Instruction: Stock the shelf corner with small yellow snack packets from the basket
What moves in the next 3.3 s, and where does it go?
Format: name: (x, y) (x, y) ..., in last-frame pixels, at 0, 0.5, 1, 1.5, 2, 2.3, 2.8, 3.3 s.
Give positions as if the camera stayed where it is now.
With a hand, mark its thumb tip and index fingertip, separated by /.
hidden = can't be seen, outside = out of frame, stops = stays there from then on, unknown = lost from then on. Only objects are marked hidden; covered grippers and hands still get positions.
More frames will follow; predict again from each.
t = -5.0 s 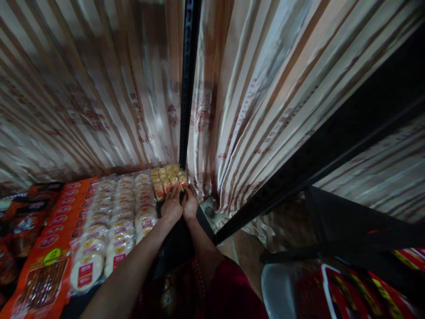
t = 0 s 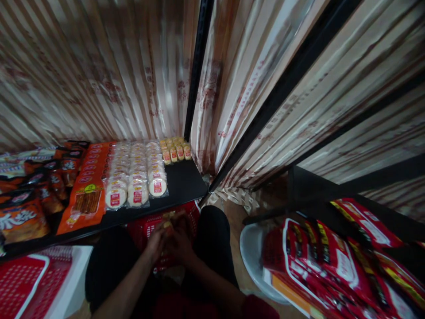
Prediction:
small yellow snack packet: (167, 226) (173, 221) (176, 217) (178, 211) (178, 207) (183, 204) (184, 197) (186, 189)
left hand: (169, 231)/(167, 218) (172, 225)/(172, 211) (174, 221)/(172, 207) (173, 218)/(171, 210) (178, 217)/(172, 210) (184, 214)/(177, 211) (184, 207)/(180, 200) (183, 199)/(183, 193)
right hand: (169, 244)/(166, 232) (174, 235)/(176, 232) (184, 228)/(184, 220) (188, 215)/(185, 208) (187, 206)/(190, 197) (190, 203)/(194, 198) (187, 201)/(188, 196) (186, 196)/(189, 188)

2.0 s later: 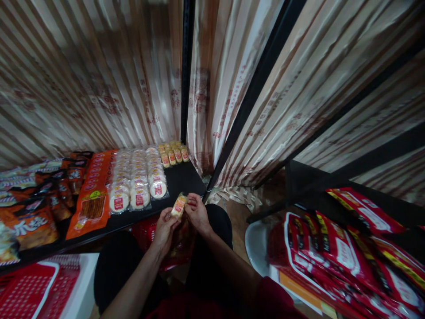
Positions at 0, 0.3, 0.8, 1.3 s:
small yellow snack packet: (179, 206) (183, 203) (184, 196) (186, 189)
left hand: (179, 215)/(173, 210) (184, 213)/(178, 211) (185, 206)/(180, 200) (183, 199)/(183, 194)
right hand: (187, 205)/(189, 197) (190, 202)/(193, 198) (186, 200)/(187, 196) (186, 196)/(188, 188)

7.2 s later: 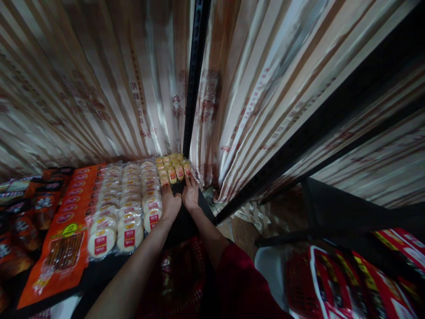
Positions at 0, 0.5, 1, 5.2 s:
left hand: (176, 194)/(171, 184) (182, 198)/(180, 191) (187, 234)/(189, 223) unknown
right hand: (187, 188)/(186, 176) (184, 198)/(180, 188) (188, 227)/(181, 218) (191, 272)/(187, 260)

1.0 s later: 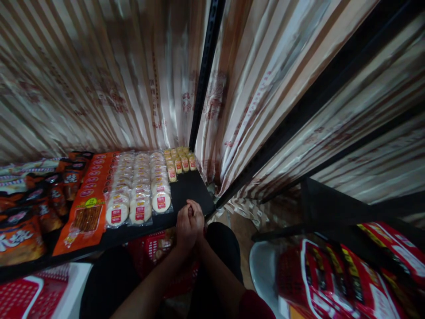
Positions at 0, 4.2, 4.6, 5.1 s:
small yellow snack packet: hidden (188, 237) (193, 231) (190, 223)
right hand: (191, 210)/(186, 202) (191, 246)/(188, 238) (197, 240)/(197, 228) (197, 231)/(195, 221)

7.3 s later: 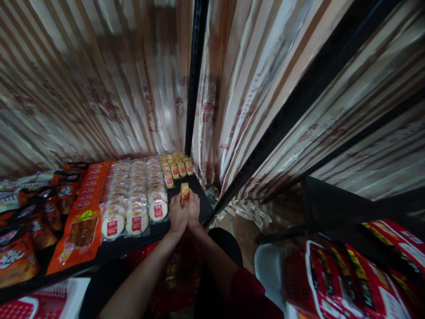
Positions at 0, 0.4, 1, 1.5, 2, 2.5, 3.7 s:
small yellow snack packet: (185, 191) (183, 184) (180, 178) stops
left hand: (183, 201)/(184, 194) (182, 194)/(182, 188) (179, 187)/(177, 184) (178, 187)/(176, 183) (178, 190)/(176, 184) (178, 190)/(176, 184) (187, 240)/(190, 229)
right hand: (185, 199)/(187, 190) (184, 192)/(187, 182) (182, 185)/(185, 175) (179, 183)/(180, 177) stops

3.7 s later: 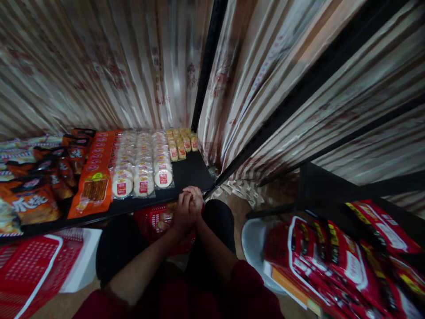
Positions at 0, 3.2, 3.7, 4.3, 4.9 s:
small yellow snack packet: hidden hidden (181, 209) (194, 194) (194, 174)
left hand: (190, 203)/(193, 196) (176, 211)/(174, 213) (187, 208)/(184, 211) (194, 196)/(190, 193) (193, 177)/(191, 174)

